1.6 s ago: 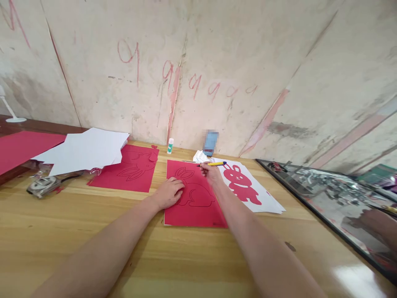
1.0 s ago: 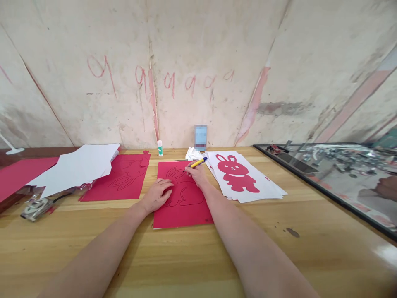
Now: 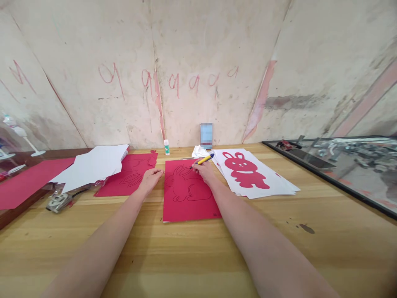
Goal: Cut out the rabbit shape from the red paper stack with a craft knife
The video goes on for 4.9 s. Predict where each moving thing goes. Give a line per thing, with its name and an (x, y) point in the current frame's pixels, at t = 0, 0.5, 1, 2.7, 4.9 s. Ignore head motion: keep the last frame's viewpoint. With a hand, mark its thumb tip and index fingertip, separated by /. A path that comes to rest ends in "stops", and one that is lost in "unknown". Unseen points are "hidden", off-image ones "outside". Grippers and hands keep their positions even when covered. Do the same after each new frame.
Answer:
left hand: (163, 171)/(165, 173) (164, 176)/(165, 175) (169, 179)/(169, 174) (169, 183)/(167, 173) (170, 183)/(167, 173)

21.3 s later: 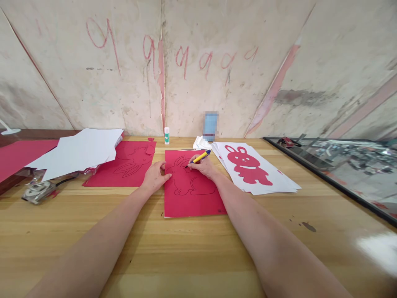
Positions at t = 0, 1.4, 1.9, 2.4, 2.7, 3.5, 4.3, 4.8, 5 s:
yellow craft knife with blue end: (199, 158) (206, 153) (199, 157) stops
right hand: (188, 165)/(191, 165) (193, 157)/(196, 158) (188, 162)/(190, 162) unknown

